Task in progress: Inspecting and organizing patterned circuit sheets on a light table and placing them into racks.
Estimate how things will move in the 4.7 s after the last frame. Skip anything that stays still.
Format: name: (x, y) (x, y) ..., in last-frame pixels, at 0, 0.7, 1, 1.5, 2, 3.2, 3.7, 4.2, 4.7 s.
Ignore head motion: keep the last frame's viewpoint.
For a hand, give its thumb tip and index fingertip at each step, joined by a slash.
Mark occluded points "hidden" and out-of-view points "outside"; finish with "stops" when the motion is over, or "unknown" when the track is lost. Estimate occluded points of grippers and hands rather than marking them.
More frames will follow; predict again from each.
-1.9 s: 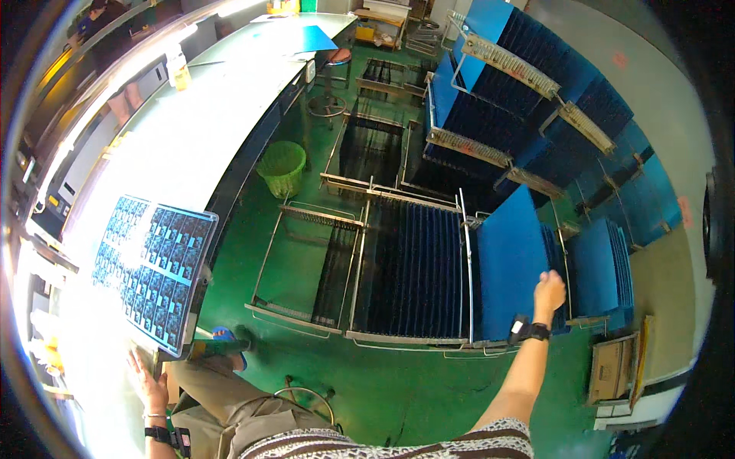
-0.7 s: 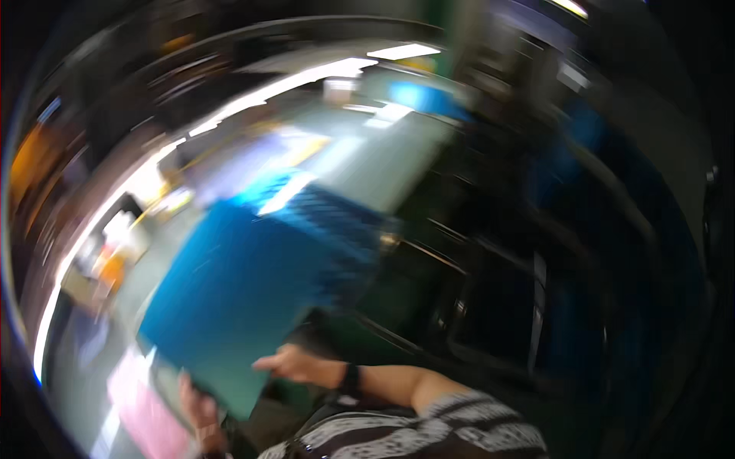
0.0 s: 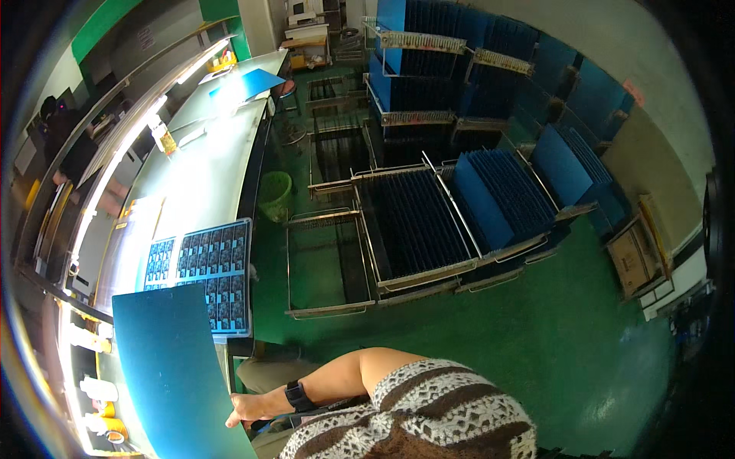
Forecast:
plain blue board: (172, 373) (179, 377) (181, 378) (181, 386) (185, 394) (181, 392) (182, 394) (172, 397) (194, 438)
left hand: (193, 432)/(186, 413) (195, 439)/(195, 424) (195, 438)/(198, 425) (204, 446)/(208, 435) outside (165, 397)/(175, 387) (157, 382)/(168, 368) (155, 409)/(162, 390) outside
right hand: (227, 425)/(223, 413) (233, 427)/(228, 416) (234, 427)/(225, 416) (234, 431)/(227, 423) (246, 435)/(243, 434) (232, 431)/(234, 434) (233, 431)/(237, 435) (239, 436)/(242, 441) (274, 428)/(276, 432)

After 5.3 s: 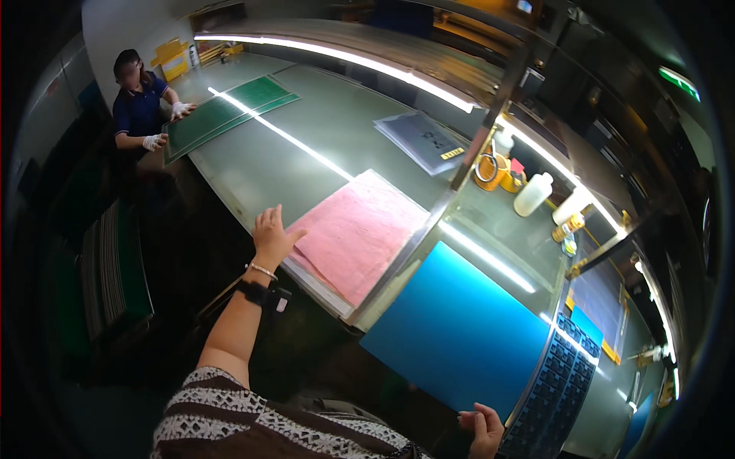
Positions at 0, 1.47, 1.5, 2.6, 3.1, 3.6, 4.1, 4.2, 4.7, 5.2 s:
pink form in plastic sleeve: (356, 235) (385, 314) (386, 314) (424, 324) (425, 326) stops
pink form in plastic sleeve: hidden (357, 221) (357, 221) (330, 251) (332, 251) (333, 250) stops
left hand: (301, 231)/(279, 207) (315, 248)/(298, 233) (315, 248)/(297, 234) (275, 277)/(280, 274) unknown
right hand: (478, 414)/(478, 405) (433, 358)/(432, 351) (433, 360)/(432, 353) (457, 376)/(458, 367) stops

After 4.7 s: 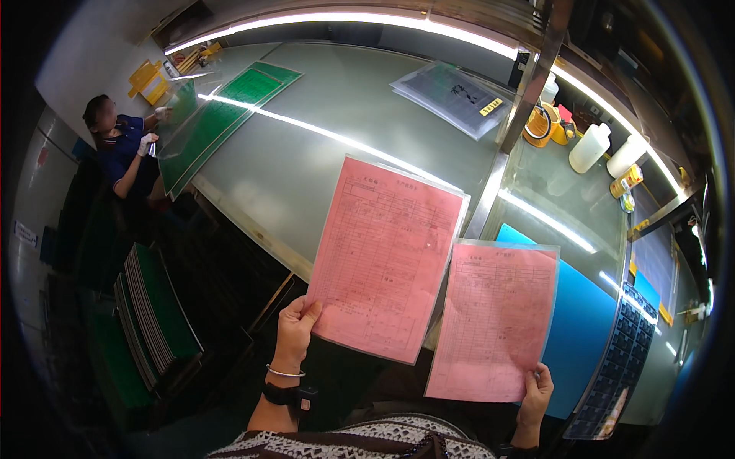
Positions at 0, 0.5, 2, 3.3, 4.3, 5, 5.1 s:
plain blue board: (578, 326) (578, 326) (578, 326) (578, 326) (578, 326) (554, 348) (555, 349)
pink form in plastic sleeve: (495, 322) (495, 323) (498, 322) (477, 314) (408, 290) hidden hidden
pink form in plastic sleeve: (385, 259) (386, 260) (385, 261) (355, 242) (382, 252) (400, 256) (400, 256)
left hand: (321, 303)/(326, 297) (320, 303)/(326, 297) (320, 304)/(326, 298) (289, 291)/(289, 285) (312, 262)/(303, 247) (395, 337)/(394, 349) (396, 335)/(396, 347)
right hand: (531, 371)/(529, 363) (530, 372)/(528, 365) (530, 375)/(530, 368) (516, 369)/(517, 360) (525, 409)/(517, 404) (524, 396)/(514, 396) (518, 398)/(509, 396)

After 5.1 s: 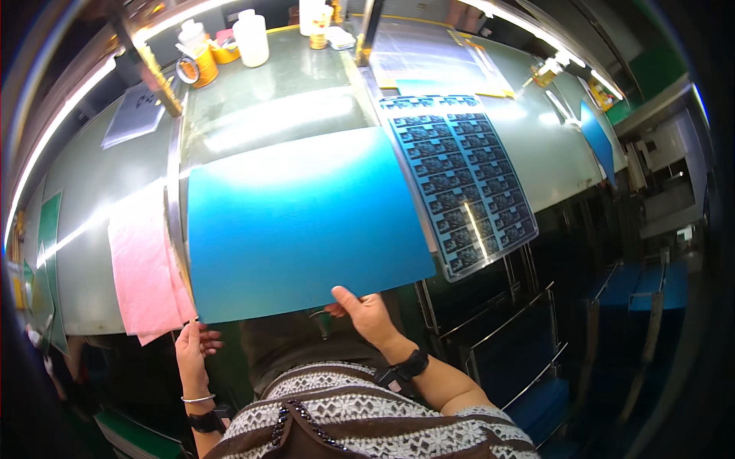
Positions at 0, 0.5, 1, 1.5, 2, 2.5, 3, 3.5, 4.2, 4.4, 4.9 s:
plain blue board: (304, 224) (321, 218) (316, 217) (313, 217) (296, 215) stops
black circuit-patterned film: (459, 180) (459, 180) (459, 180) (459, 180) (459, 180) (459, 180) (459, 180) (459, 180) (471, 182) (479, 180) (570, 59)
left hand: (189, 320)/(205, 328) (192, 312)/(205, 325) (195, 311)/(207, 322) (194, 311)/(207, 323) (197, 310)/(208, 324) (240, 263)/(233, 261) (328, 281)/(351, 238) (329, 284)/(355, 242) (440, 272)/(460, 242) (465, 267)/(482, 258) unknown
right hand: (336, 291)/(329, 295) (329, 288)/(322, 291) (323, 293)/(321, 293) (326, 290)/(320, 299) (358, 314)/(356, 324) (440, 274)/(455, 248) (445, 280)/(461, 249) (451, 270)/(455, 249) (469, 282)/(468, 275) (488, 281)/(488, 271) (557, 245)/(579, 236)

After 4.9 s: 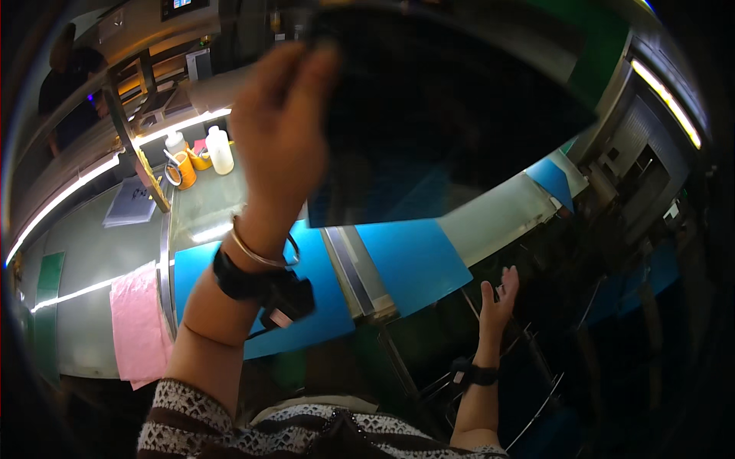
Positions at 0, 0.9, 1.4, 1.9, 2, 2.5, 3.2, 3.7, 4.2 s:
black circuit-patterned film: (431, 120) (427, 228) (437, 238) (376, 223) (371, 223) (370, 229) (366, 228) (397, 224) (467, 139)
plain blue board: (431, 120) (426, 227) (457, 242) (403, 235) (397, 234) (395, 241) (383, 236) (358, 260) (365, 212)
left hand: (328, 55)/(328, 56) (354, 242)/(362, 232) (401, 249)/(421, 240) (321, 231)/(345, 238) (321, 229)/(343, 237) (322, 237)/(340, 247) (311, 232)/(335, 239) (329, 247)/(334, 243) (338, 262)/(347, 253)
right hand: (486, 282)/(512, 267) (481, 321)/(482, 308) (510, 295)/(475, 271) (399, 279)/(393, 278) (394, 281)/(387, 286) (333, 302)/(352, 280) (340, 299)/(346, 290) (401, 240)/(402, 242) (541, 116)/(541, 115)

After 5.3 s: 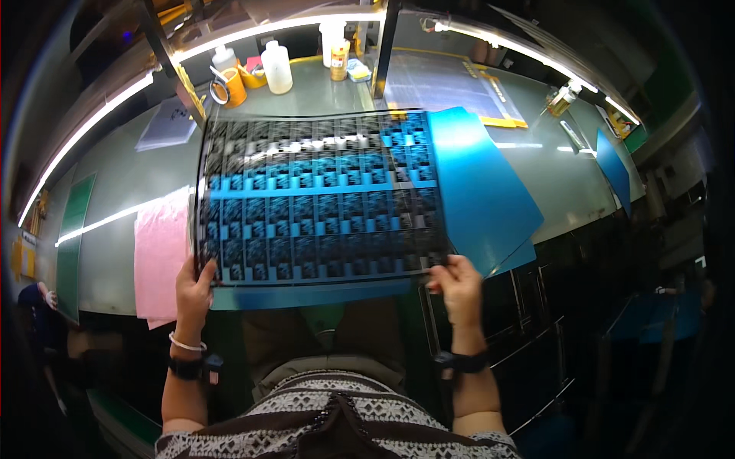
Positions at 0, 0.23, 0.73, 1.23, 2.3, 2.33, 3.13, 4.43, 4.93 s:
plain blue board: (310, 296) (310, 296) (279, 239) (281, 239) (241, 245) (242, 245) (243, 246) (268, 225) (289, 228)
black circuit-patterned film: (319, 195) (296, 234) (298, 235) (300, 236) (290, 232) (290, 232) (293, 236) (301, 243) (311, 242)
left hand: (215, 263)/(216, 258) (214, 304)/(213, 301) (213, 300)/(211, 296) (212, 303)/(210, 299) (220, 308)/(213, 300) (220, 308)/(213, 301) (222, 308)/(214, 304) (243, 202)/(222, 182) (265, 199)/(243, 179)
right hand: (438, 269)/(443, 259) (399, 286)/(407, 280) (402, 289)/(415, 285) (404, 292)/(416, 289) (418, 286)/(425, 283) (418, 286)/(425, 282) (416, 287)/(425, 270) (389, 186)/(395, 162) (412, 323)/(414, 291)

